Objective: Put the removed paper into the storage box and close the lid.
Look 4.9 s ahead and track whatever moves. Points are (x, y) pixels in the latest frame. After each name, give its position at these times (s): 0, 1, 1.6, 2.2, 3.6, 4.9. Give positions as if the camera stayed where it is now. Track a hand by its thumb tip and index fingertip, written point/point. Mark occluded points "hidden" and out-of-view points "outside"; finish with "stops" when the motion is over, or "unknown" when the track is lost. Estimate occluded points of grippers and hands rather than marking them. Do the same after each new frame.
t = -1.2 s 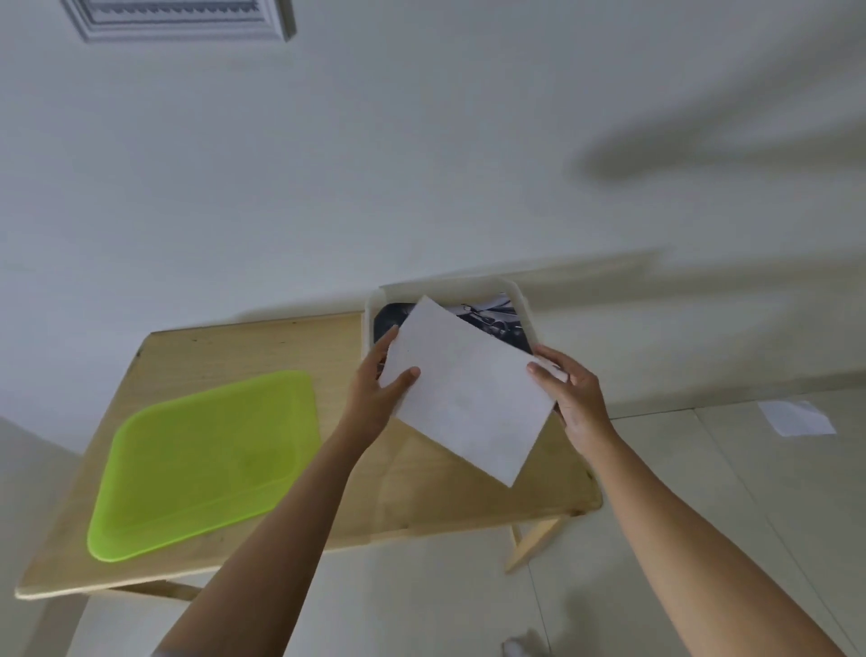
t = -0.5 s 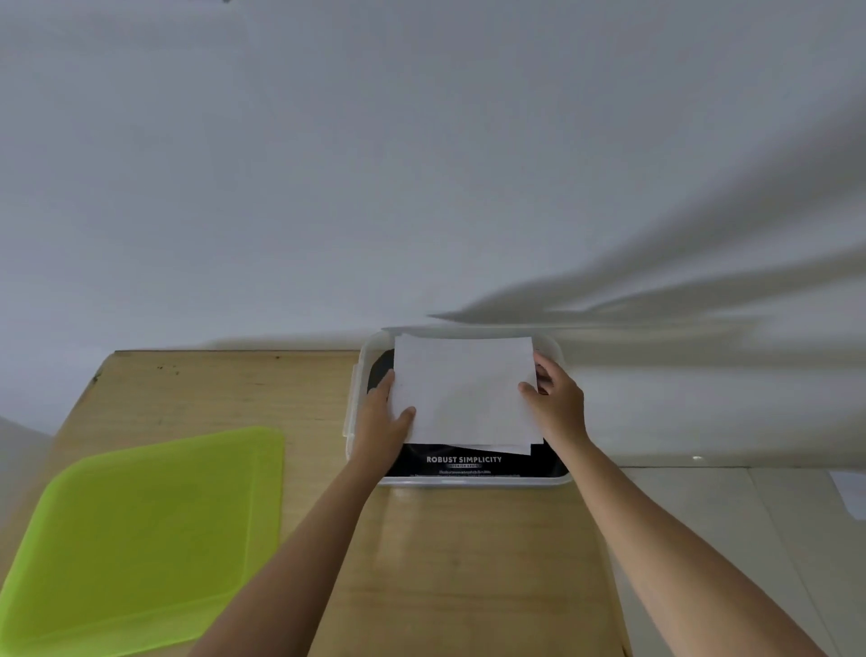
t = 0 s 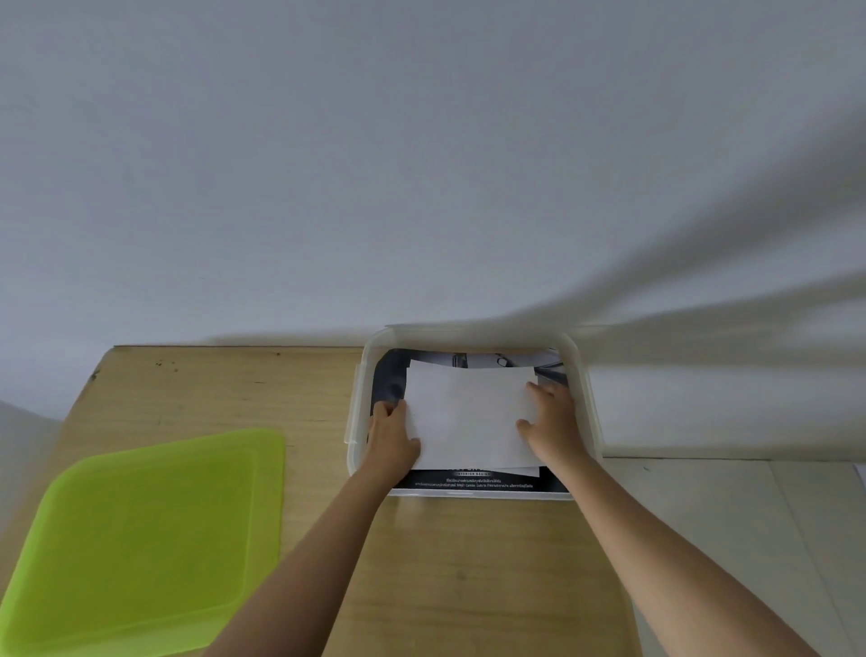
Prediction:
translucent green plastic lid: (149, 542) (175, 540) (176, 538) (258, 430) (472, 408) (474, 414)
left hand: (415, 438)/(403, 403) (41, 557)/(36, 526) (41, 598)/(16, 556) (135, 479)/(96, 434) (388, 433)/(360, 393) (390, 437)/(348, 403)
right hand: (522, 417)/(532, 383) (232, 513)/(266, 478) (221, 552)/(273, 512) (335, 464)/(375, 421) (562, 419)/(588, 401) (562, 420)/(592, 398)

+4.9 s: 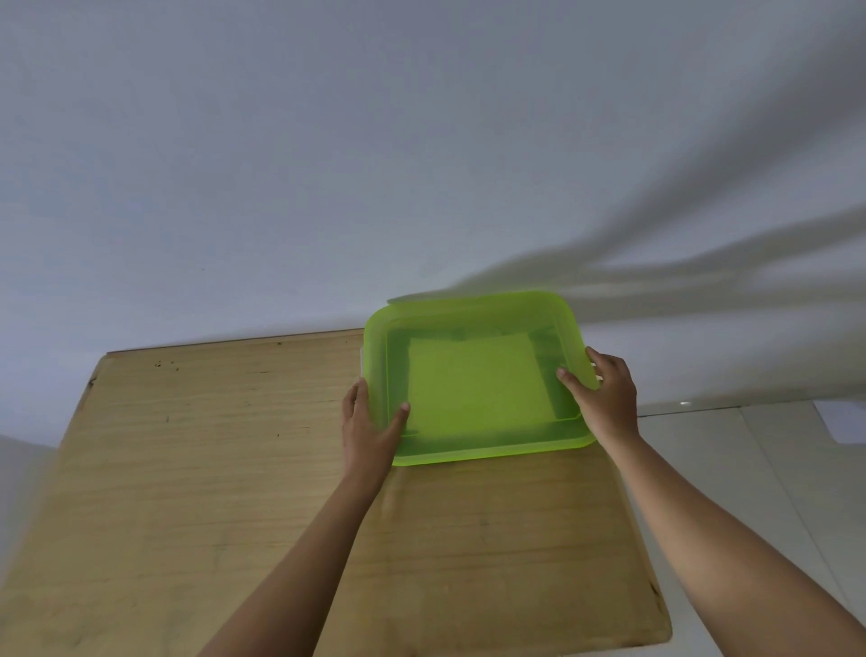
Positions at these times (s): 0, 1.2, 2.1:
left hand: (404, 404)/(358, 378) (394, 389)/(361, 364) (388, 390)/(357, 366)
right hand: (561, 371)/(585, 349) (565, 381)/(591, 356) (574, 380)/(599, 364)

